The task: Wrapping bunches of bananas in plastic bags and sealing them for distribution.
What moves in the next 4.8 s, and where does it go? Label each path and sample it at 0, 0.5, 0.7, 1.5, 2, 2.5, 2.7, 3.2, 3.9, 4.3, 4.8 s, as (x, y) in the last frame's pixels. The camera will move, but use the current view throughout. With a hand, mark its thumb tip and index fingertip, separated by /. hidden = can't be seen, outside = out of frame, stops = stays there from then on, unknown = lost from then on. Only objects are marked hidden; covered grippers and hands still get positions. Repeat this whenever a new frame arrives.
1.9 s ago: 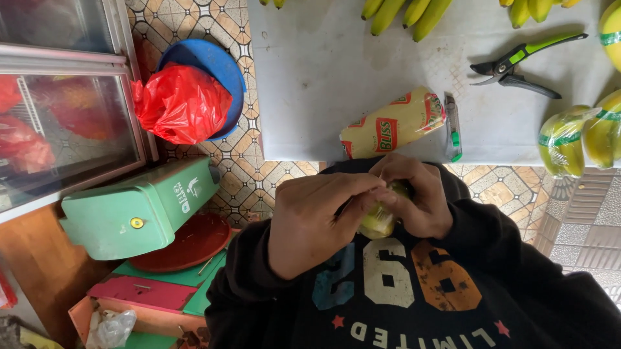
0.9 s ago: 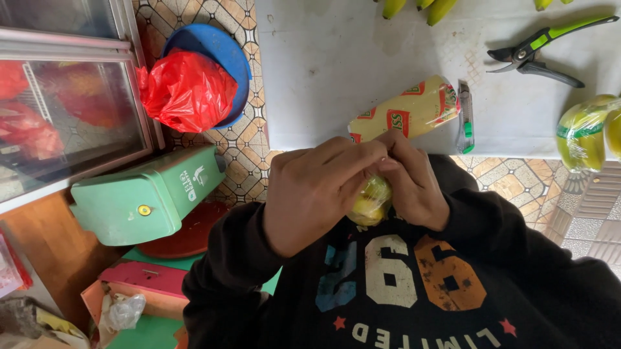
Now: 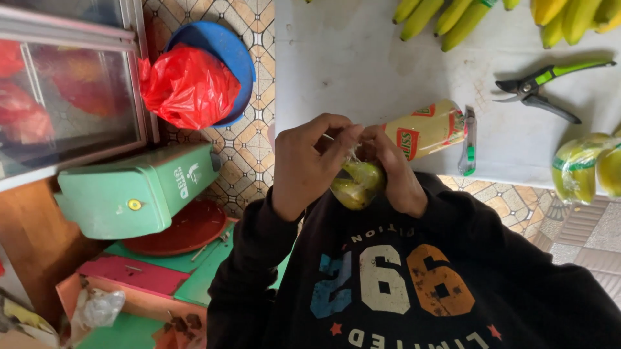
small banana bunch in clear plastic wrap: (357, 182) (323, 173) (321, 167) (345, 191) (377, 216) (373, 255) (385, 268) (380, 280) (382, 276) (365, 253) (362, 253)
left hand: (356, 127)/(352, 133) (312, 119)/(314, 123) (322, 119)/(322, 122) (363, 116)/(365, 121) (406, 155)/(402, 155) (405, 189)/(408, 187) (406, 201)/(411, 204) (389, 208)/(391, 218) (414, 234)/(415, 231) (424, 282)/(429, 269) (414, 285)/(418, 276)
right hand: (379, 143)/(352, 137) (337, 143)/(333, 149) (320, 137)/(316, 140) (373, 161)/(362, 170) (402, 183)/(395, 185) (399, 221)/(388, 232) (413, 242)/(398, 240) (374, 249)/(388, 259) (406, 263)/(403, 266) (412, 282)/(410, 286) (409, 271)/(395, 279)

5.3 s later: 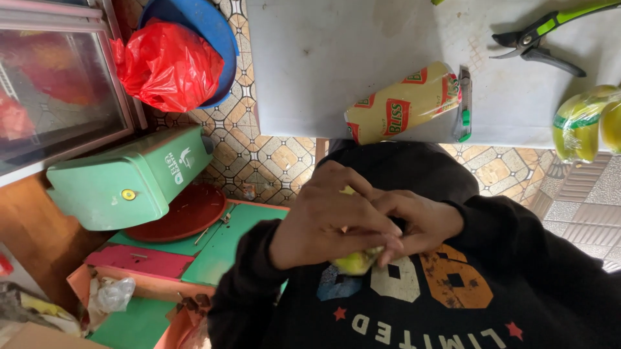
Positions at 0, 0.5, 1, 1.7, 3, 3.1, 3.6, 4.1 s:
small banana bunch in clear plastic wrap: (356, 247) (382, 208) (412, 191) (417, 186) (409, 191) (412, 191) (425, 196) (439, 184)
left hand: (395, 237)/(396, 233) (397, 191)/(396, 194) (421, 166)/(432, 163) (427, 150)/(429, 149) (401, 237)/(390, 233) (397, 238)/(385, 232) (403, 236)/(412, 224) (419, 193)/(416, 186)
right hand: (385, 264)/(367, 226) (388, 208)/(383, 182) (411, 173)/(405, 157) (415, 147)/(410, 145) (412, 148)/(402, 149) (413, 147)/(403, 148) (446, 157)/(437, 157) (448, 199)/(466, 172)

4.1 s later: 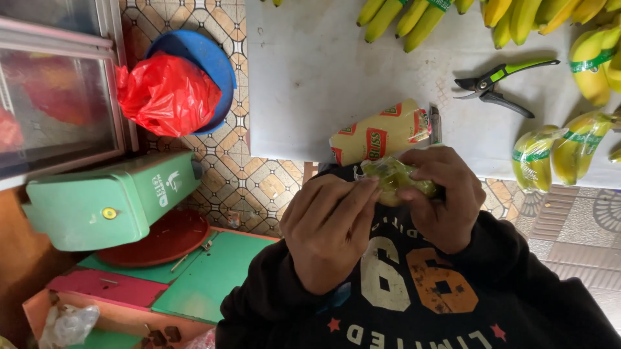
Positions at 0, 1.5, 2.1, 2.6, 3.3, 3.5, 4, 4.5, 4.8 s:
small banana bunch in clear plastic wrap: (395, 181) (412, 187) (417, 182) (416, 182) (415, 189) (414, 188) (421, 178) (416, 174) (377, 175)
left hand: (377, 187)/(374, 181) (418, 216)/(385, 214) (404, 235)/(401, 215) (379, 199)/(377, 181) (355, 211)/(357, 209) (353, 212)/(354, 209) (351, 215)/(381, 202) (379, 212)/(376, 215) (359, 190)/(360, 192)
right hand: (403, 195)/(418, 173) (410, 227)/(438, 207) (436, 234)/(452, 204) (440, 244)/(466, 216) (430, 242)/(460, 228) (426, 237)/(452, 232) (412, 225)/(420, 212) (412, 203)/(413, 205) (393, 175)/(391, 159)

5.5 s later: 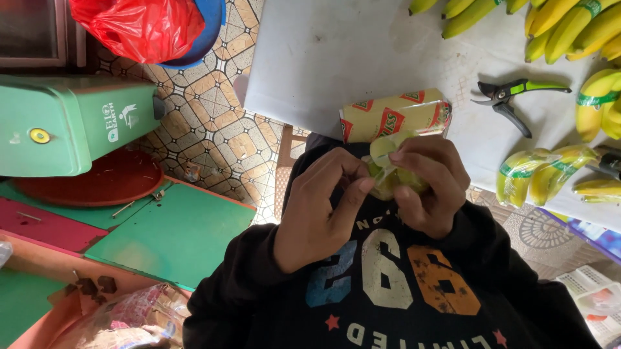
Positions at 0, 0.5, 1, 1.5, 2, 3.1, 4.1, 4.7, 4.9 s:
small banana bunch in clear plastic wrap: (393, 168) (359, 164) (350, 158) (336, 153) (319, 154) (326, 157) (334, 150) (333, 138) (332, 136)
left hand: (370, 177)/(371, 186) (334, 149)/(346, 157) (329, 139)/(340, 149) (313, 133)/(329, 142) (297, 123)/(296, 131) (299, 132)/(306, 145) (312, 135)/(313, 131) (332, 137)/(310, 117) (331, 134)/(311, 114)
right hand: (398, 187)/(393, 156) (375, 142)/(373, 115) (358, 131)/(348, 126) (342, 125)/(337, 133) (318, 130)/(312, 134) (327, 128)/(321, 135) (338, 119)/(331, 127) (335, 114)/(328, 122) (335, 111)/(321, 114)

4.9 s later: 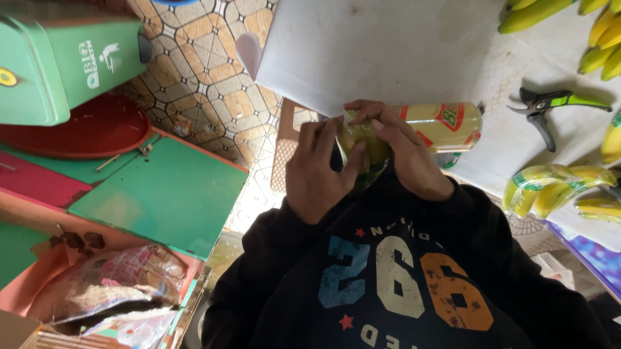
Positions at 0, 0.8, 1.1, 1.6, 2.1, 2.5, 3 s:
small banana bunch in clear plastic wrap: (364, 148) (399, 202) (432, 230) (435, 231) (438, 242) (447, 250) (444, 252)
left hand: (362, 144)/(342, 118) (392, 247)/(420, 157) (411, 274)/(457, 193) (406, 269)/(456, 186) (416, 284)/(480, 201) (420, 292)/(492, 214) (421, 292)/(486, 214)
right hand: (373, 122)/(355, 121) (444, 221)/(454, 205) (470, 247)/(472, 239) (494, 252)/(488, 247) (475, 276)/(479, 260) (484, 296)/(490, 289) (483, 303)/(489, 303)

